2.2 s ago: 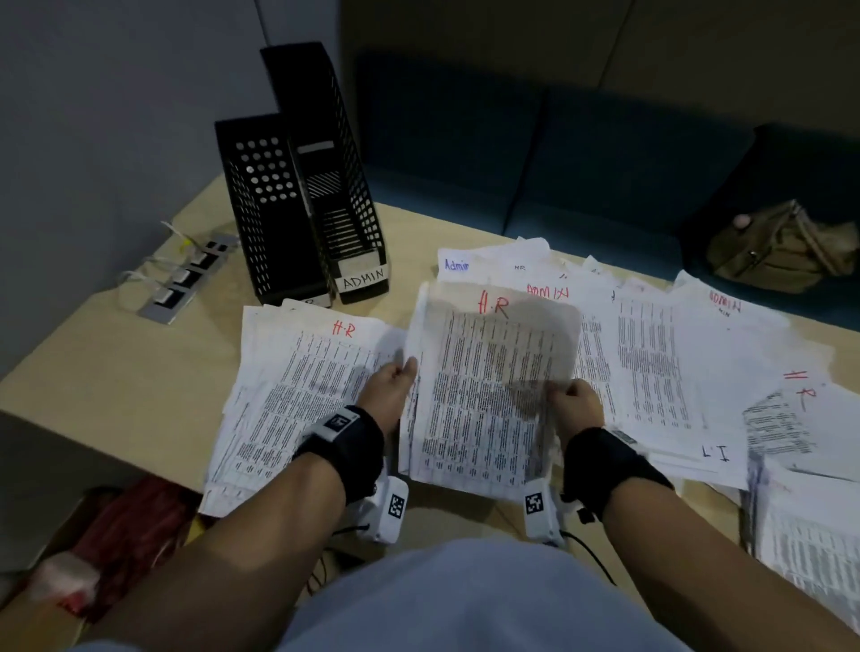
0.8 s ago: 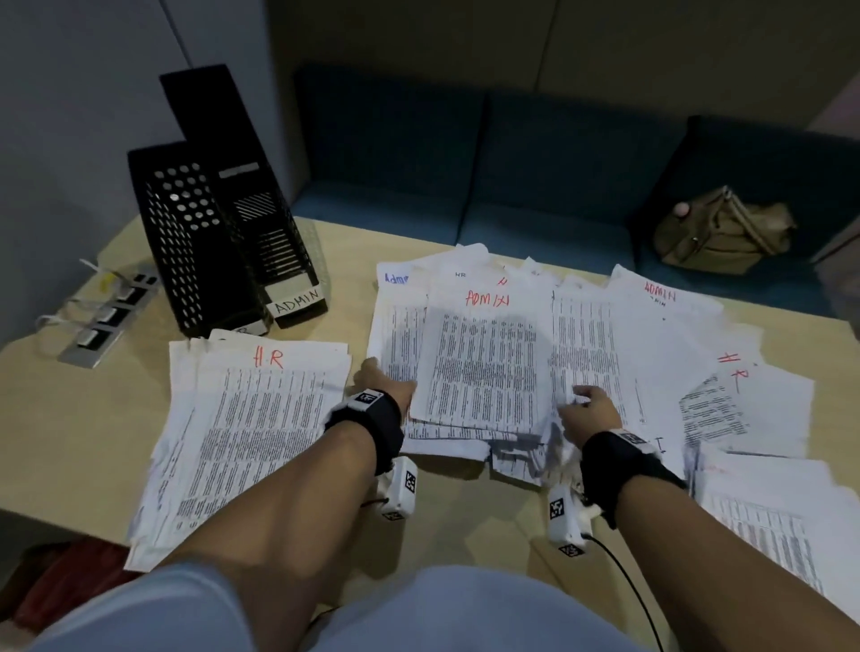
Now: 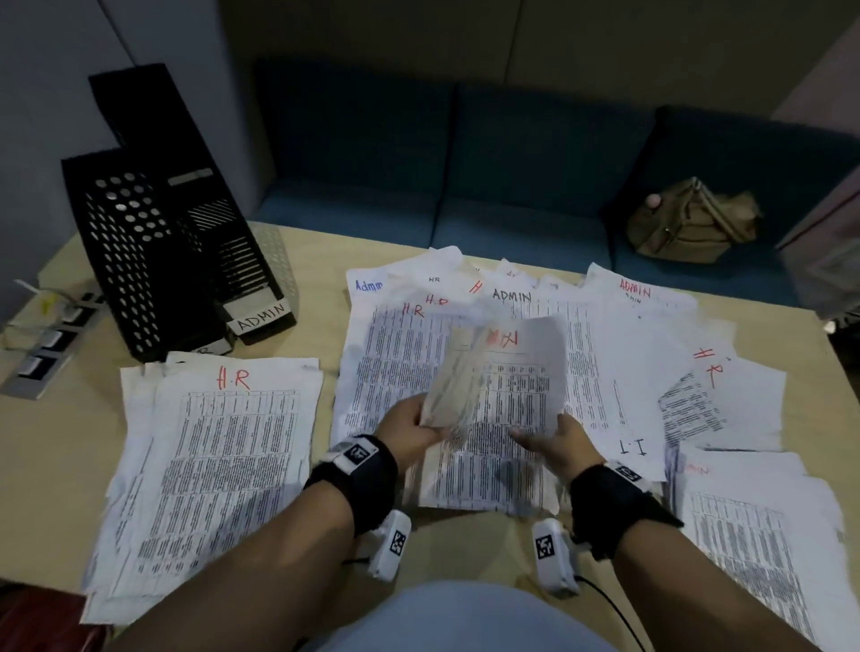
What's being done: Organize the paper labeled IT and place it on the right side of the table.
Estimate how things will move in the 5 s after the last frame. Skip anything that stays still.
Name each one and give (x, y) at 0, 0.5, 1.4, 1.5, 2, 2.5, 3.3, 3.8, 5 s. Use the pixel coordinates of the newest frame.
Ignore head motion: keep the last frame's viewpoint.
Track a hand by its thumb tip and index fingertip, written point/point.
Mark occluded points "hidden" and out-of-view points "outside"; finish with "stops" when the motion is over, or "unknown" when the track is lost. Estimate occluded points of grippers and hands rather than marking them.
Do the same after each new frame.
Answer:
paper bunch with large red ADMIN label: (492, 417) (684, 436) (782, 550) stops
paper bunch with several red HR labels: (396, 363) (409, 377) (414, 380) (414, 379) (458, 412) (480, 442) (480, 452) (477, 468) (476, 467)
left hand: (449, 431)/(452, 404) (430, 401)/(432, 387) (348, 403)/(323, 387) (351, 403)/(323, 387) (411, 403)/(404, 383) (437, 406)/(425, 378) (425, 385)/(419, 375) (430, 420)/(419, 379) (417, 398)/(417, 383)
right hand: (509, 430)/(533, 412) (733, 449)/(728, 428) (515, 377)/(526, 376) (512, 374)/(507, 371) (547, 416)/(533, 397) (547, 429)/(543, 407) (551, 437)/(553, 425) (559, 405)/(558, 415) (521, 442)/(564, 383)

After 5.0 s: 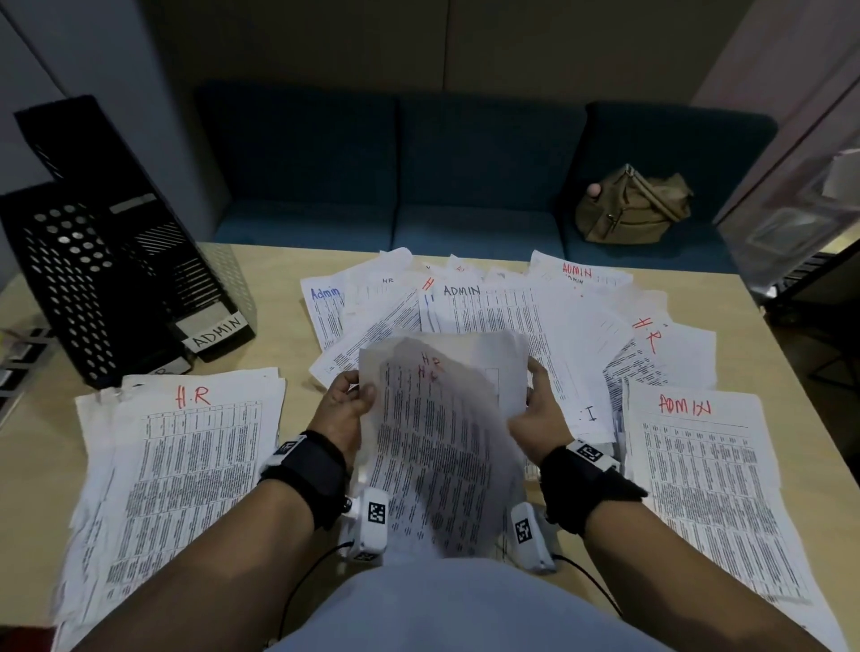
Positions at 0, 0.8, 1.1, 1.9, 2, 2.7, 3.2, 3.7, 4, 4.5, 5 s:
paper bunch with several red HR labels: (438, 450) (447, 458) (439, 448) (174, 473) (185, 489) stops
paper bunch with black ADMIN label: (490, 320) (490, 320) (490, 320) (490, 320) (500, 360) (445, 372) (404, 374) (438, 409) (459, 446) (464, 446) (439, 457)
printed paper labeled IT: (575, 360) (575, 360) (575, 360) (575, 360) (575, 360) (575, 360) (525, 357) (550, 367) (541, 371) (485, 354) hidden
left hand: (376, 392)/(374, 378) (402, 410)/(388, 382) (377, 408)/(377, 395) (289, 391)/(279, 364) (375, 393)/(374, 387) (424, 406)/(395, 396) (374, 401)/(353, 409) (384, 414)/(393, 405) (395, 424)/(396, 424) (411, 418)/(403, 398) (378, 442)/(386, 419)
right hand: (475, 420)/(511, 361) (523, 400)/(519, 390) (513, 375)/(502, 380) (534, 403)/(563, 387) (567, 394)/(573, 390) (497, 447)/(486, 427) (545, 396)/(587, 376) (590, 390)/(586, 385) (606, 407)/(603, 405) (535, 456)/(508, 441) (540, 422)/(560, 397)

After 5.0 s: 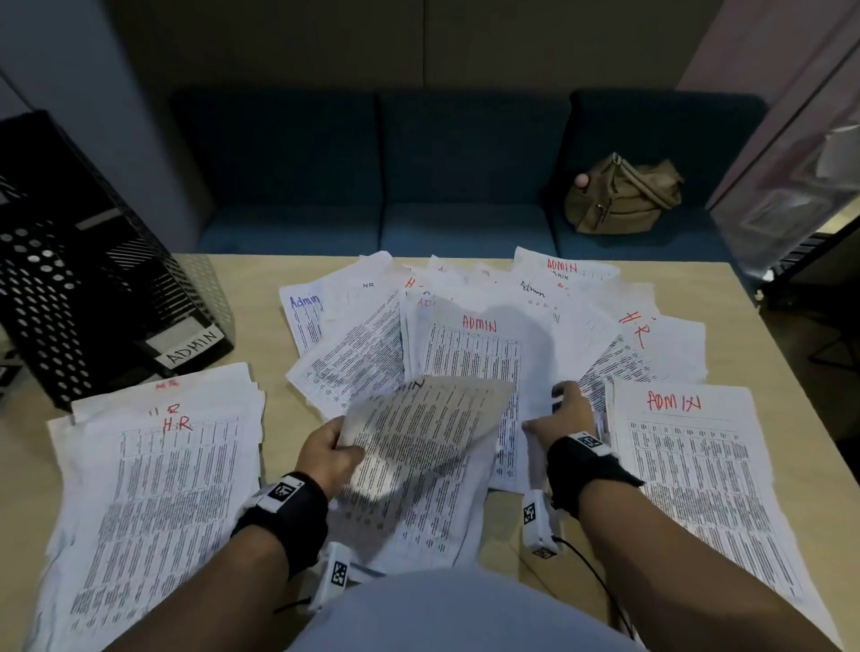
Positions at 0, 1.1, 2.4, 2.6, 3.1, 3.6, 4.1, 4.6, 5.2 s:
paper bunch with black ADMIN label: (419, 468) (441, 468) (440, 471) (433, 472) (447, 476) (434, 468) (439, 456) (425, 441) (646, 432)
paper bunch with blue H.R. label: hidden hidden hidden hidden hidden hidden (472, 332) (472, 332) (468, 377)
left hand: (360, 453)/(366, 429) (386, 436)/(388, 431) (379, 418)/(373, 405) (366, 420)/(356, 414) (401, 428)/(395, 406) (381, 450)/(378, 425) (380, 414)/(378, 398) (360, 383)/(334, 371) (426, 374)/(398, 365)
right hand: (525, 425)/(546, 398) (520, 413)/(519, 401) (512, 391)/(537, 406) (545, 384)/(564, 403) (520, 392)/(518, 392) (502, 407)/(523, 385) (533, 458)/(522, 449) (473, 417)/(471, 428) (713, 414)/(718, 408)

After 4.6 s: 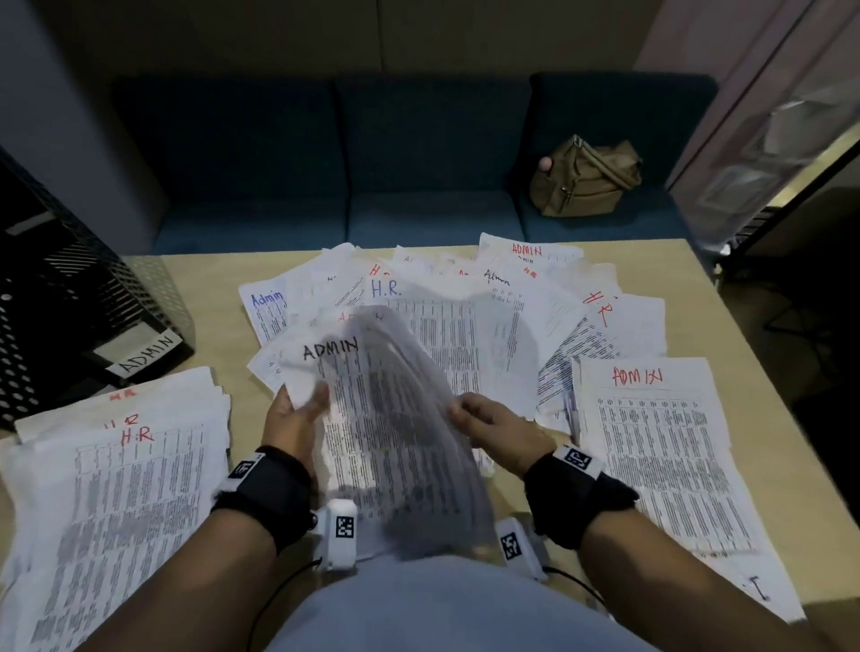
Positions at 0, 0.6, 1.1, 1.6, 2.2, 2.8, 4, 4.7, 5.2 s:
paper bunch with black ADMIN label: (396, 433) (614, 408) (665, 439) stops
paper bunch with blue H.R. label: (441, 329) (436, 366) (429, 360) (408, 368) (392, 386) (407, 433) (419, 442) (418, 447) (361, 442)
left hand: (326, 379)/(300, 369) (395, 366)/(367, 358) (406, 390)/(372, 381) (371, 377)/(355, 377) (335, 397)/(332, 394) (367, 425)/(366, 416) (368, 423)/(361, 397) (376, 403)/(368, 368) (323, 403)/(303, 364)
right hand: (441, 405)/(442, 417) (673, 385)/(677, 379) (555, 378)/(555, 362) (471, 391)/(475, 394) (447, 384)/(462, 386) (456, 392)/(483, 364) (474, 397)/(473, 384) (489, 401)/(480, 381) (452, 357)/(469, 343)

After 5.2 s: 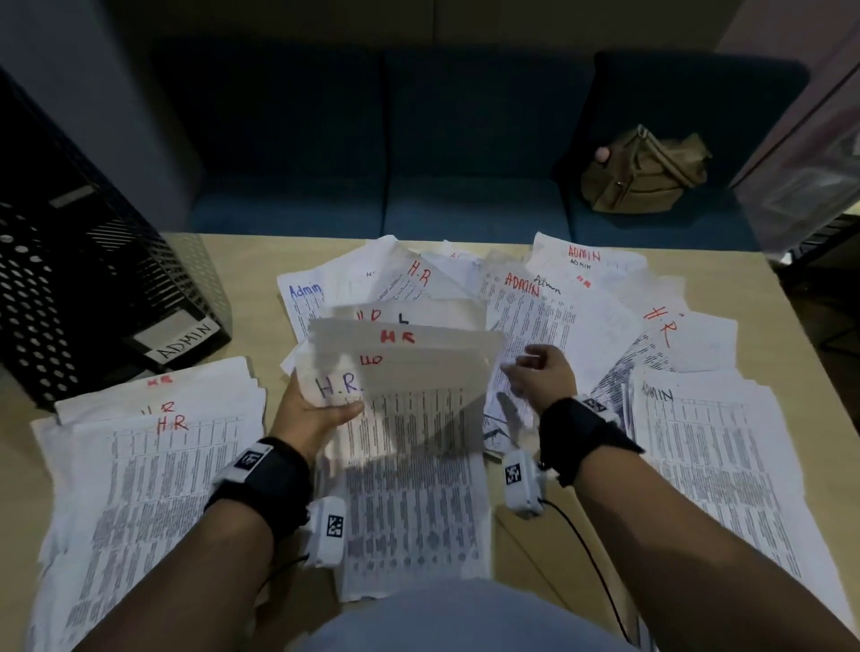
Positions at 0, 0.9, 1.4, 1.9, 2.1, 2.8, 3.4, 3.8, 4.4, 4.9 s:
paper bunch with blue H.R. label: (406, 464) (384, 480) (407, 480) (403, 451) (418, 443) (469, 408) (426, 445) (425, 454) (401, 463) (192, 523)
paper bunch with red and black ADMIN labels: (531, 339) (531, 339) (531, 339) (531, 339) (531, 339) (531, 339) (531, 339) (531, 339) (531, 339) (519, 377)
right hand: (500, 370)/(518, 355) (532, 341)/(515, 327) (475, 400)/(480, 389) (532, 339)/(487, 355) (443, 420)/(447, 398) (501, 387)/(506, 406) (459, 416)/(462, 415) (467, 427)/(471, 411) (431, 441)/(445, 425) (484, 400)/(513, 368)

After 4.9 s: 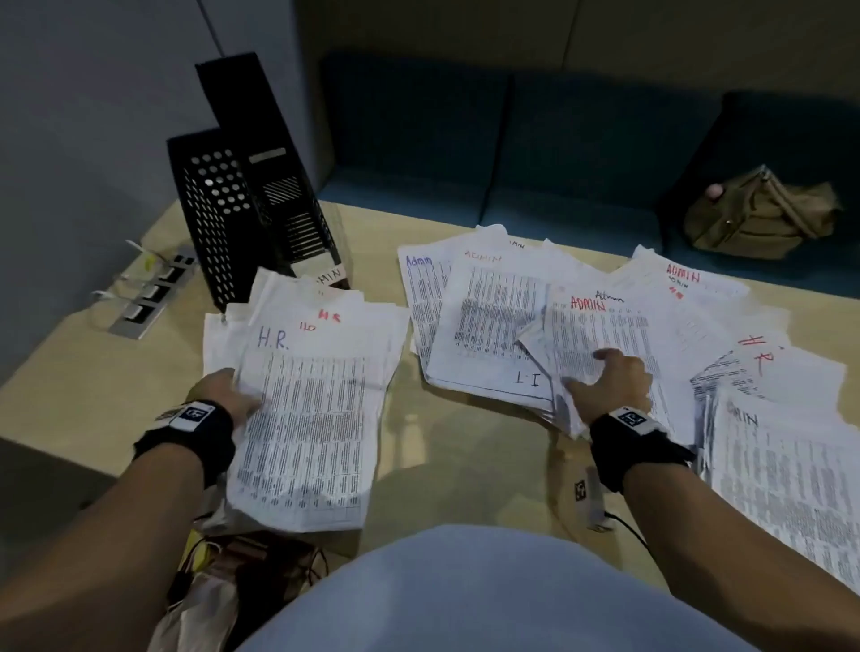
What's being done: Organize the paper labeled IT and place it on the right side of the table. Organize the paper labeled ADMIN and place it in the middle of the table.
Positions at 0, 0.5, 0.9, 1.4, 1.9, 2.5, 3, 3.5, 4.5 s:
paper bunch with blue H.R. label: (306, 417) (301, 399) (301, 399) (301, 399) (301, 399) (301, 399) (301, 399) hidden hidden
paper bunch with red and black ADMIN labels: (602, 363) (606, 360) (610, 353) (666, 303) (580, 305) (796, 444) (787, 488) stops
faintly printed paper with small red HR label: hidden hidden hidden (533, 346) (527, 369) (542, 339) (527, 315) (317, 391) (312, 388)
paper labeled IT with faint ADMIN heading: (494, 323) (494, 323) (494, 323) (494, 323) (494, 323) (494, 323) (494, 323) (494, 323) (539, 330)
left hand: (257, 405)/(240, 389) (484, 342)/(475, 333) (537, 331)/(522, 313) (476, 356)/(472, 350) (501, 359)/(463, 335) (473, 361)/(468, 357) (443, 358)/(446, 347) (240, 444)/(229, 429) (466, 344)/(472, 332)
right hand: (563, 379)/(595, 357) (564, 418)/(580, 377) (610, 411)/(596, 387) (725, 378)/(716, 341) (663, 368)/(652, 314) (753, 517)/(732, 467) (620, 396)/(637, 384) (550, 388)/(575, 377) (560, 379)/(576, 378)

